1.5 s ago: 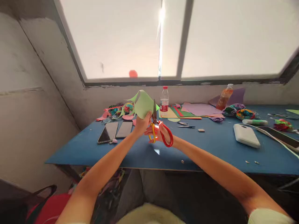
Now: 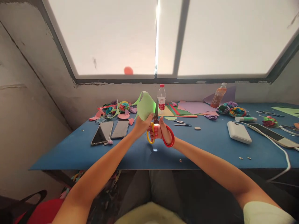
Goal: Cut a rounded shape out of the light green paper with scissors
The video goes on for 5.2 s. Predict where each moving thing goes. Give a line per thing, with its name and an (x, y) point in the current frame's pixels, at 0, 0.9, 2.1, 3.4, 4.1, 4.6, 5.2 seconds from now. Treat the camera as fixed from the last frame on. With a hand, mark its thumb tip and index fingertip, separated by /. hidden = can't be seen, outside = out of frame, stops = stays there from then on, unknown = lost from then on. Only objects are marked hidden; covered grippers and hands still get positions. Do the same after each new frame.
right hand: (163, 115)/(150, 132) (163, 115)/(150, 132) (163, 113)/(155, 131) (158, 119)/(148, 134) (160, 116)/(150, 131) (163, 117)/(151, 132) (162, 117)/(151, 131)

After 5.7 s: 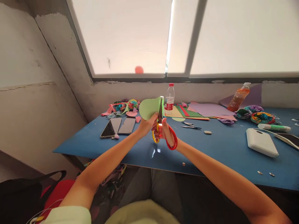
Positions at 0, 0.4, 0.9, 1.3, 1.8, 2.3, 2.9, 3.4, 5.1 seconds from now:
right hand: (165, 118)/(154, 131) (164, 118)/(154, 130) (164, 118)/(155, 130) (164, 118)/(155, 131) (165, 118)/(155, 130) (162, 118)/(158, 131) (159, 123)/(151, 130) (163, 117)/(149, 127) (168, 116)/(154, 130)

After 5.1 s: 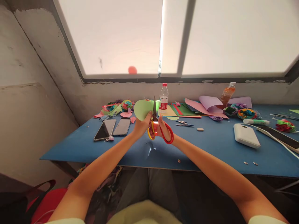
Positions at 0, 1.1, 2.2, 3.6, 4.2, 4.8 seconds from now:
left hand: (155, 110)/(149, 119) (156, 113)/(149, 119) (148, 107)/(142, 111) (153, 110)/(148, 117) (153, 111)/(149, 118) (151, 112)/(148, 117)
right hand: (162, 115)/(150, 129) (158, 116)/(152, 129) (153, 117)/(153, 130) (163, 111)/(144, 128) (164, 112)/(147, 131) (163, 114)/(151, 131)

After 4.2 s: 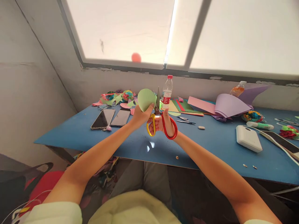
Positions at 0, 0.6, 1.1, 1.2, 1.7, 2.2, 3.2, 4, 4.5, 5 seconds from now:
right hand: (167, 106)/(146, 124) (166, 107)/(151, 125) (164, 107)/(153, 124) (164, 108)/(153, 124) (163, 108)/(155, 123) (157, 114)/(157, 122) (150, 124)/(162, 120) (161, 113)/(153, 125) (164, 111)/(146, 126) (167, 108)/(149, 123)

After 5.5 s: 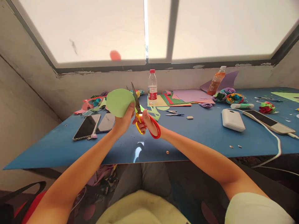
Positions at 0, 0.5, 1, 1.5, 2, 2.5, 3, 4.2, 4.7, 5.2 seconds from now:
red and yellow scissors: (142, 117) (148, 109) (158, 96) (159, 106) (155, 106) (157, 105) (156, 104) (166, 104) stops
rounded light green paper: (120, 102) (119, 100) (126, 102) (109, 103) (109, 103) (111, 103) (112, 102) stops
scalloped light green paper offcut: (153, 113) (153, 113) (153, 113) (153, 113) (140, 135) (141, 134) (143, 131) (152, 114) (154, 113) (154, 115)
left hand: (135, 101)/(130, 114) (134, 101)/(130, 111) (136, 106)/(133, 110) (119, 101)/(118, 103) (119, 102)/(118, 104) (121, 102)/(119, 104) stops
right hand: (141, 108)/(136, 124) (144, 102)/(143, 116) (150, 103)/(159, 94) (160, 109)/(161, 101) (153, 110)/(157, 106) (156, 108)/(161, 106) (157, 106)/(162, 106) (158, 99)/(163, 108) stops

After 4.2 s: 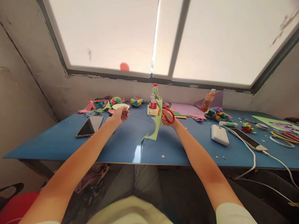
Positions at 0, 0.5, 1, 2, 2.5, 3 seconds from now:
red and yellow scissors: (166, 114) (166, 114) (165, 114) (139, 100) (21, 83) (104, 96)
rounded light green paper: (121, 106) (121, 106) (121, 106) (128, 113) hidden hidden
scalloped light green paper offcut: (156, 119) (157, 119) (157, 121) (129, 107) outside hidden
left hand: (128, 108)/(127, 109) (128, 108)/(127, 109) (129, 108)/(126, 110) (133, 112)/(133, 114) unknown
right hand: (159, 109)/(163, 117) (160, 108)/(163, 116) (159, 109)/(162, 117) (131, 96)/(138, 99) (26, 84)/(33, 84) (105, 99)/(107, 94)

